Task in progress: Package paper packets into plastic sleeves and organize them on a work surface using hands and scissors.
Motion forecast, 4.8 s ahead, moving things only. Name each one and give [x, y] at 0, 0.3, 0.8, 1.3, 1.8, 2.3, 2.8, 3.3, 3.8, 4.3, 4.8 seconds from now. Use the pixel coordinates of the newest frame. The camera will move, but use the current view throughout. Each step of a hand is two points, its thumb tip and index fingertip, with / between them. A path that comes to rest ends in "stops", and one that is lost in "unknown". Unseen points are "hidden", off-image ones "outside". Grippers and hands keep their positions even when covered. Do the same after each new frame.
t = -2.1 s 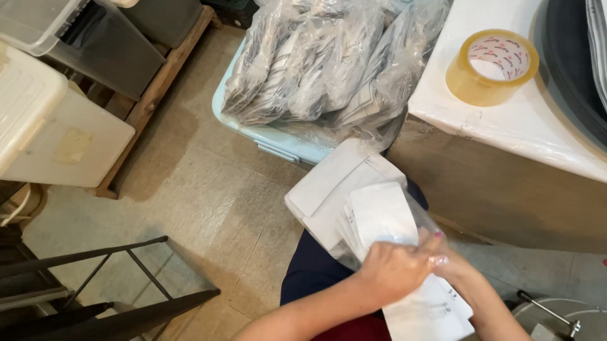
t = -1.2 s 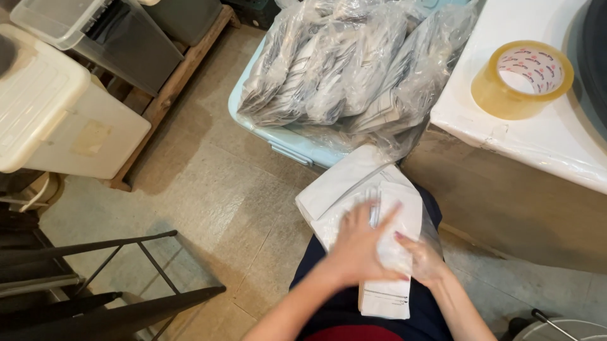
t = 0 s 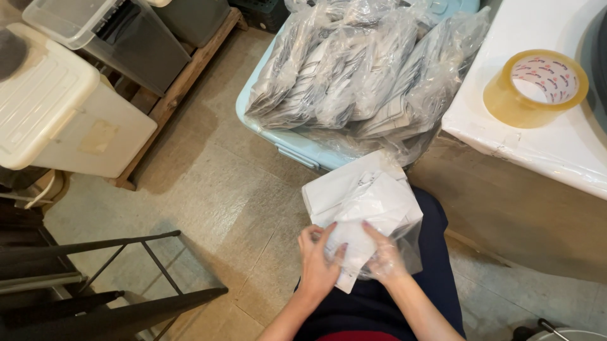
open clear plastic sleeve of white packets: [362, 208] [363, 211] [362, 205] [379, 218] [393, 224] [384, 223] [384, 218] [383, 214] [383, 212] [382, 214] [387, 216]
stack of white paper packets: [370, 223] [368, 220] [374, 213] [379, 205] [378, 204] [373, 214] [373, 210] hidden hidden hidden hidden
left hand: [344, 244]/[336, 225] [316, 232]/[320, 233] [308, 234]/[311, 246] [367, 276]/[357, 286] [392, 304]/[386, 302] [446, 283]/[435, 282] [436, 285]/[438, 282] [422, 260]/[438, 260] [415, 260]/[426, 263] [413, 261]/[425, 265] [418, 264]/[428, 270]
right hand: [363, 223]/[357, 224] [376, 254]/[372, 218] [353, 233]/[353, 228] [346, 212]/[353, 210] [342, 228]/[348, 240] [376, 186]/[383, 191] [347, 201]/[356, 206] outside outside outside outside

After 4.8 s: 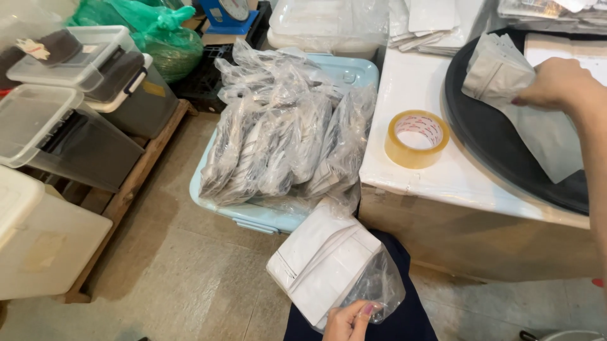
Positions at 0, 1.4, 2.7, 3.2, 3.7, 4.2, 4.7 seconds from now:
open clear plastic sleeve of white packets: [334, 265] [322, 266] [325, 270] [327, 269] [329, 270] [318, 262] [323, 273]
fanned stack of white paper packets: [526, 104] [558, 152] [426, 308] [418, 306] [415, 306] outside [393, 335]
left hand: [370, 305]/[382, 309] [344, 286]/[363, 290] [328, 247]/[320, 268] [330, 252]/[323, 278] [331, 254]/[331, 272] [334, 257]/[347, 266] [385, 314]/[385, 289]
right hand: [511, 104]/[540, 95] [571, 162]/[568, 146] [435, 310]/[424, 279] [427, 313]/[415, 283] [427, 313]/[413, 288] [382, 330]/[374, 315] [388, 307]/[387, 307]

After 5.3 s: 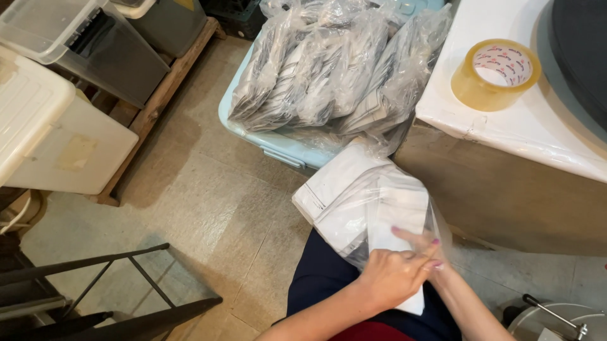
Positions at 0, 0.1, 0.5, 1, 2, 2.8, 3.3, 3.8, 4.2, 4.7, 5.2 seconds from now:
open clear plastic sleeve of white packets: [365, 204] [361, 201] [360, 198] [362, 196] [364, 196] [370, 214] [373, 211] [375, 217] stops
fanned stack of white paper packets: [398, 237] [391, 237] [383, 246] [379, 227] [383, 221] [374, 212] [370, 208] [369, 215] stops
left hand: [434, 263]/[436, 238] [414, 263]/[422, 240] [384, 227]/[385, 199] [351, 245]/[356, 225] [340, 235]/[343, 235] [384, 288]/[390, 281] [383, 297]/[387, 291] [397, 288]/[395, 290] [393, 290]/[388, 291] [407, 281]/[399, 262] [438, 276]/[435, 224]
right hand: [395, 232]/[392, 226] [387, 230]/[384, 230] [378, 242]/[376, 235] [381, 220]/[379, 216] [368, 236]/[358, 236] [342, 235]/[355, 232] [338, 230]/[349, 226] [343, 252]/[354, 265] [336, 248]/[341, 259] [373, 223]/[372, 237] [393, 214]/[394, 230]

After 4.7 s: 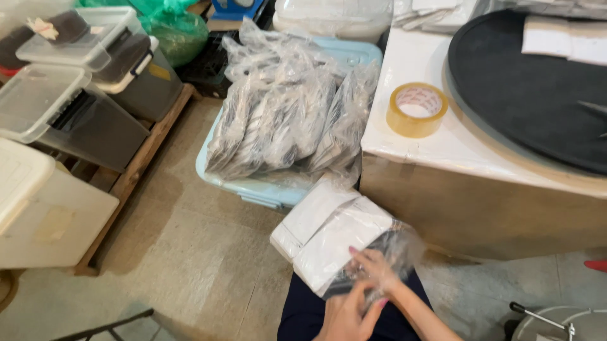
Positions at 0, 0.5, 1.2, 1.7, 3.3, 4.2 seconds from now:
open clear plastic sleeve of white packets: [341, 242] [343, 244] [337, 244] [330, 241] [537, 152] [551, 154]
fanned stack of white paper packets: [341, 242] [341, 244] [334, 242] [330, 243] [544, 123] [554, 128]
left hand: [382, 301]/[373, 284] [409, 292]/[398, 241] [397, 283]/[406, 271] [349, 269]/[366, 257] unknown
right hand: [348, 251]/[350, 265] [365, 239]/[369, 255] [344, 240]/[350, 255] [313, 261]/[313, 261] [494, 336]/[515, 304] [488, 148]/[512, 121]

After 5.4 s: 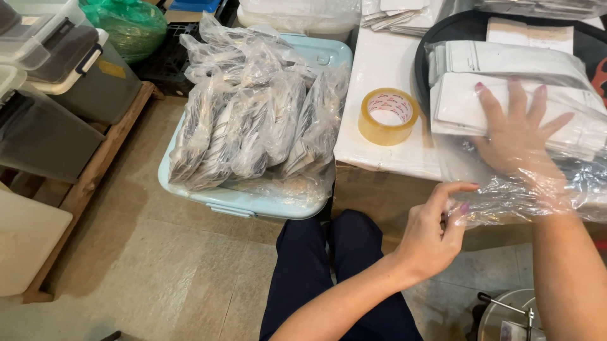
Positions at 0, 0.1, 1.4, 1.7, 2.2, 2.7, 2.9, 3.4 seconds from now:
open clear plastic sleeve of white packets: [517, 128] [517, 129] [480, 124] stops
fanned stack of white paper packets: [517, 112] [518, 111] [463, 109] stops
crumpled plastic bag of packets: [318, 123] [318, 123] [318, 123] [318, 123] [314, 117] [298, 121] [287, 136] [293, 139]
left hand: [462, 211]/[475, 188] [459, 209]/[473, 186] [300, 216]/[303, 221] [282, 211]/[285, 206] [285, 187]/[284, 182] [284, 173]/[284, 179] [271, 196]/[276, 207] [278, 210]/[279, 198]
right hand: [473, 140]/[481, 87] [474, 137]/[486, 80] [327, 215]/[324, 214] [290, 153]/[302, 138] [308, 151]/[312, 154] [281, 171]/[285, 179] [274, 197]/[273, 204] [282, 206]/[287, 204]

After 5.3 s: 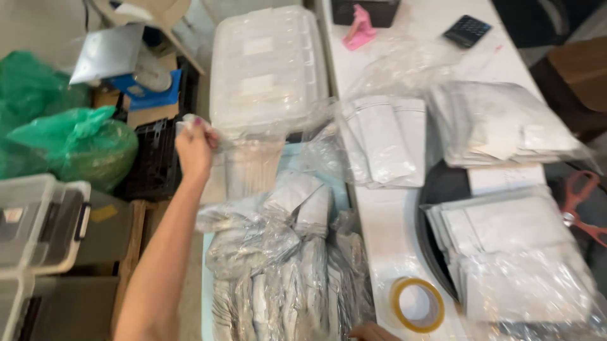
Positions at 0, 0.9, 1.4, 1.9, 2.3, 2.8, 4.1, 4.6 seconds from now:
crumpled plastic bag of packets: [346, 289] outside stops
sealed plastic bag of white packets: [249, 166] outside outside [561, 237] outside [581, 243] [551, 245] [545, 248]
red-handled scissors: [574, 210] outside outside outside outside outside outside [589, 321]
left hand: [197, 120]/[211, 132] outside [580, 247]/[580, 257] [524, 294]/[528, 295] outside/[505, 157] outside [548, 336]/[561, 311] [546, 326]/[551, 329]
right hand: [352, 336]/outside [600, 242]/[574, 187] outside/[603, 208] outside outside outside outside [572, 334]/[575, 310]

